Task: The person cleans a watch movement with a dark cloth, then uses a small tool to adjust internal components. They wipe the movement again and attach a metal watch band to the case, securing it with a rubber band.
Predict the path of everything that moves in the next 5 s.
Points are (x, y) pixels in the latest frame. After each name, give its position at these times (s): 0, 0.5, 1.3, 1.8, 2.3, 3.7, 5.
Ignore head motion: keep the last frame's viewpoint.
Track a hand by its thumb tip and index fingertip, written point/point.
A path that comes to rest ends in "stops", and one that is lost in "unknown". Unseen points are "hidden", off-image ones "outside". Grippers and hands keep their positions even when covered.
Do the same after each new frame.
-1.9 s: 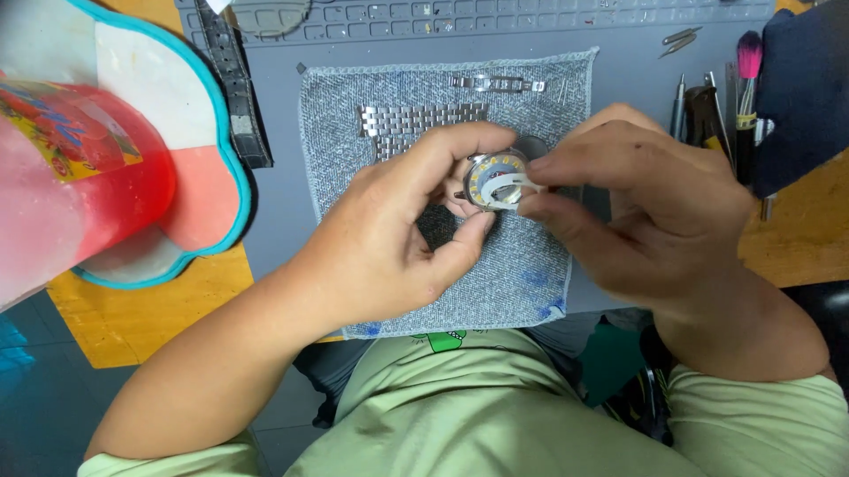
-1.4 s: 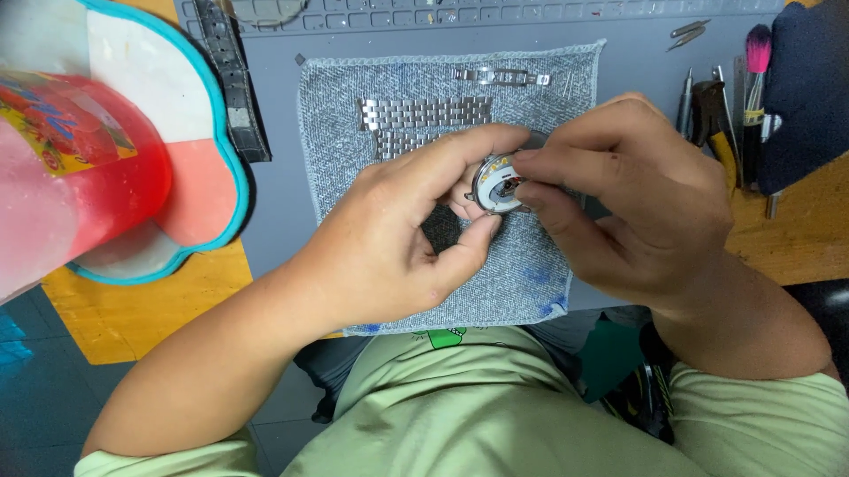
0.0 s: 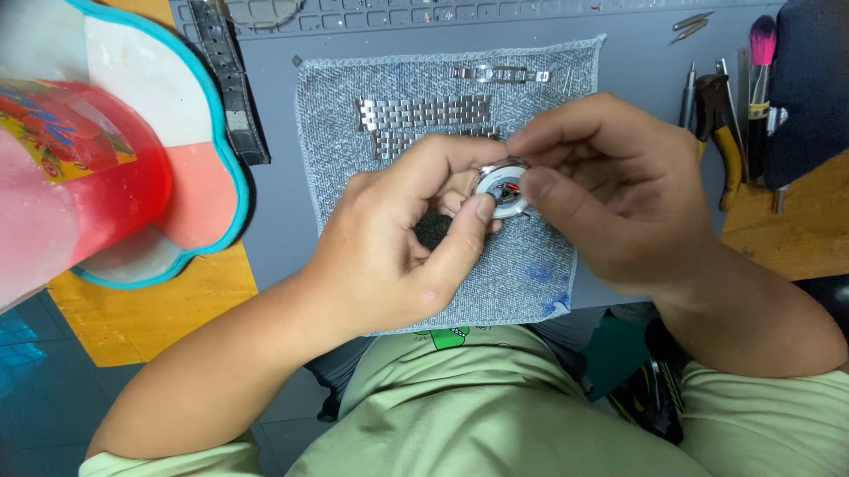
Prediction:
steel watch case: (503, 189) (493, 174) (517, 202) (520, 195) (519, 194) (518, 184) (499, 191)
white plastic spacer ring: (504, 192) (495, 176) (517, 203) (521, 197) (520, 195) (518, 184) (499, 192)
dark pen-shaped watch tool: (688, 101) (688, 101) (688, 101) (688, 101) (688, 101) (688, 101) (724, 249)
left hand: (485, 205)/(500, 153) (475, 182)/(501, 125) (490, 199)/(542, 148) (491, 200)/(540, 137) (495, 205)/(533, 136) (520, 243)/(535, 127) (498, 207)/(522, 146)
right hand: (529, 178)/(522, 144) (511, 206)/(509, 162) (524, 227)/(528, 186) (526, 218)/(544, 191) (515, 219)/(547, 190) (689, 139)/(670, 125) (673, 252)/(626, 213)

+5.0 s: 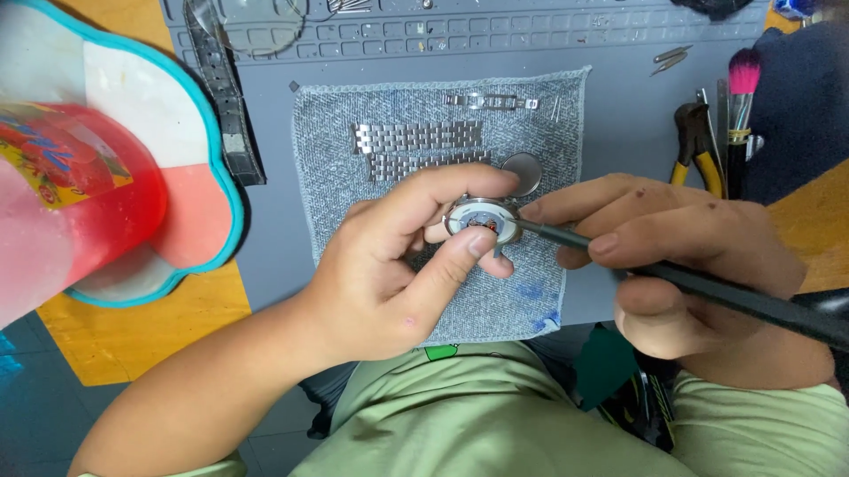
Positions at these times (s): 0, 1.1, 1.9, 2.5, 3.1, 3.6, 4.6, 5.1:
steel watch case: (482, 223) (480, 217) (479, 219) (481, 219) (455, 183) (480, 218) (510, 225) (488, 201)
white plastic spacer ring: (482, 224) (477, 218) (478, 220) (480, 219) (455, 188) hidden hidden hidden
dark pen-shaped watch tool: (690, 280) (678, 251) (674, 245) (673, 264) (662, 165) (611, 160) (625, 91) (625, 91)
left hand: (480, 239)/(503, 181) (482, 224)/(510, 184) (483, 226)/(510, 183) (486, 230)/(509, 187) (465, 198)/(468, 153) (466, 265)/(483, 244) (495, 252)/(503, 203) (493, 229)/(475, 241)
right hand: (642, 284)/(601, 244) (612, 259)/(580, 227) (611, 247)/(576, 224) (607, 267)/(581, 233) (611, 161)/(614, 125) (617, 150)/(606, 109) (545, 215)/(571, 151) (535, 199)/(552, 152)

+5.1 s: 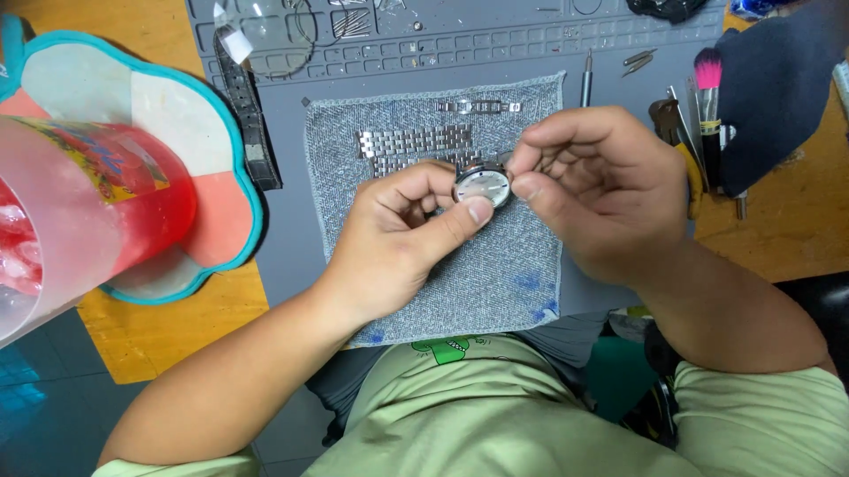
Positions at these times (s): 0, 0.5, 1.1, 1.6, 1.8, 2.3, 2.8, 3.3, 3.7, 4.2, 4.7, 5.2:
steel watch case: (482, 188) (488, 183) (482, 258) (470, 244) stops
round metal case back: (510, 168) (510, 168) (510, 168) (505, 178) (500, 205) (491, 197) (470, 173) (481, 303) (527, 214) (580, 111) hidden hidden
dark navy cloth: (777, 95) (777, 95) (777, 95) (777, 95) (777, 95) (791, 80) outside (578, 164) (430, 183) (510, 130) (499, 168) (486, 188)
left hand: (484, 206)/(468, 218) (460, 197)/(470, 224) (507, 266)/(465, 267) (497, 249)/(477, 195) (510, 245)/(507, 177) (495, 223)/(508, 185) (461, 190)/(467, 136) (465, 301)/(461, 284) (427, 243)/(439, 248) outside/(474, 468) outside outside
right hand: (520, 181)/(531, 138) (515, 184)/(527, 135) (547, 158)/(552, 126) (518, 181)/(519, 165) (510, 203)/(515, 174) (840, 80)/outside outside (601, 131)/(576, 91) (492, 261)/(481, 163) (587, 119)/(565, 102) (558, 137)/(524, 101) (514, 144)/(496, 128)

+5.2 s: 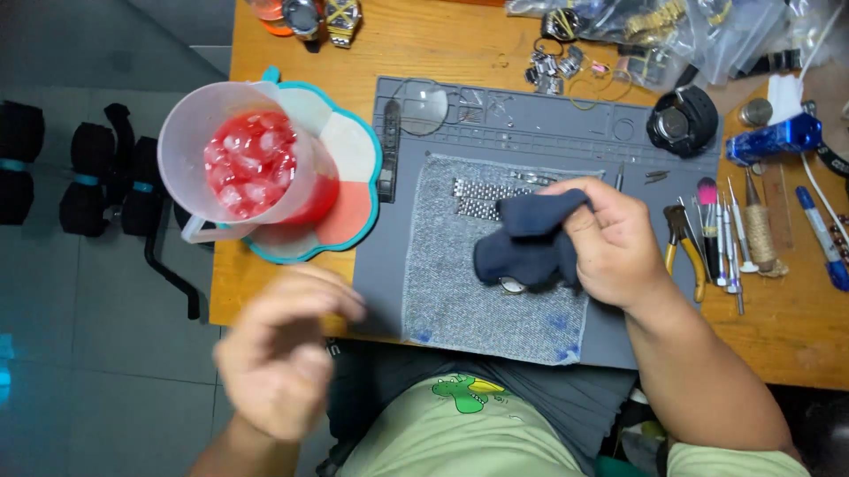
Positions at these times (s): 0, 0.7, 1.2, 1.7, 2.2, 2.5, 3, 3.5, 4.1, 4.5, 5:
dark navy cloth: (533, 241) (579, 198) (587, 168) (593, 161) (592, 162) (592, 158) (585, 162) (593, 187) (566, 178) (562, 201) (561, 236)
plastic pitcher of red drink: (248, 163) (277, 182) (437, 365) (512, 425) (517, 404) (507, 399) (491, 403) (303, 220) (264, 165) (255, 170) (255, 170)
left hand: (308, 347)/(316, 300) (268, 258)/(230, 279) (301, 459)/(315, 422) outside outside/(353, 455) outside/(348, 446) outside/(347, 417) (259, 298)/(223, 304) (265, 237)/(203, 224) (340, 384)/(303, 364) (378, 361)/(320, 339)
right hand: (560, 201)/(549, 194) (601, 183)/(612, 166) (630, 159)/(627, 152) (636, 160)/(631, 153) (636, 161)/(630, 153) (635, 158)/(629, 148) (628, 161)/(626, 153) (647, 165)/(640, 151) (605, 179)/(602, 157) (626, 174)/(606, 188) (613, 192)/(592, 205)

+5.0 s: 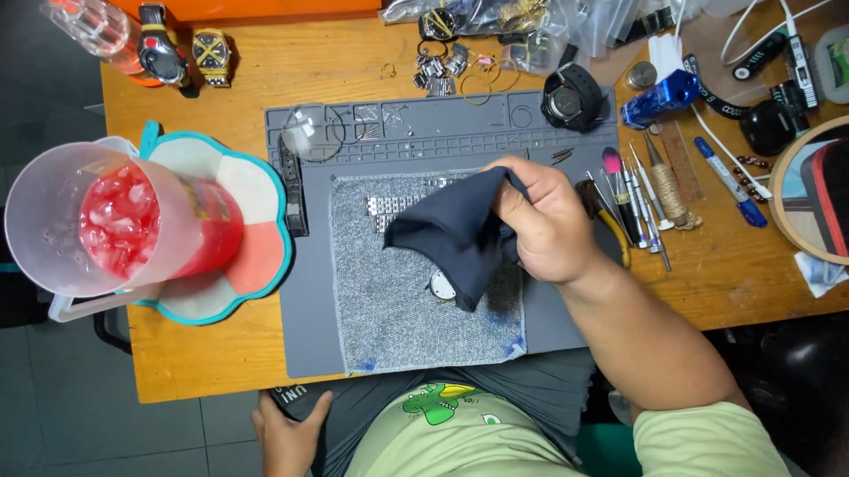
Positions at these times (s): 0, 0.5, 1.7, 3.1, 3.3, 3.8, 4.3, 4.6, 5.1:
dark navy cloth: (458, 232) (440, 220) (428, 215) (439, 214) stops
left hand: (328, 390)/(264, 380) (314, 413)/(281, 392) (387, 181)/(401, 167) (424, 215)/(436, 184) (423, 219)/(434, 193) (424, 216)/(421, 230) (412, 193)/(431, 195) (425, 215)/(433, 202) (424, 213)/(421, 204)
right hand: (492, 179)/(480, 195) (468, 202)/(471, 184) (457, 201)/(447, 204) (463, 197)/(456, 182) (478, 173)/(464, 189) (443, 199)/(444, 206) (458, 184)/(459, 229) (444, 190)/(451, 215) (448, 198)/(445, 206)

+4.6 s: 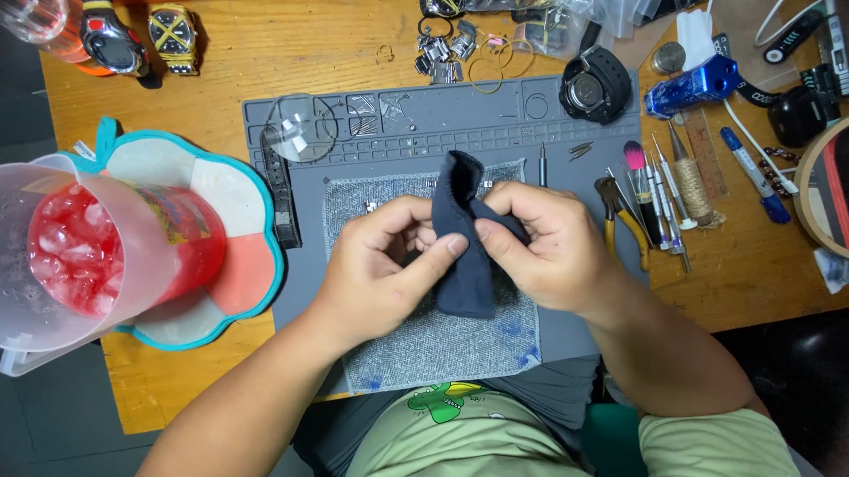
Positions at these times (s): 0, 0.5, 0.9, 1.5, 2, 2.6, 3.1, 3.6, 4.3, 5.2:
left hand: (453, 240)/(462, 223) (451, 238)/(449, 229) (452, 241)/(448, 237) (450, 240)/(448, 242) (446, 235)/(447, 231) (446, 251)/(443, 230) (436, 231)/(429, 219) (439, 235)/(446, 233) (444, 242)/(444, 240) (436, 236)/(455, 226)
right hand: (477, 212)/(484, 239) (479, 219)/(475, 228) (480, 213)/(471, 221) (478, 218)/(473, 237) (470, 225)/(463, 244) (477, 223)/(469, 210) (471, 227)/(467, 204) (467, 237)/(460, 230) (466, 218)/(478, 253) (470, 227)/(470, 235)

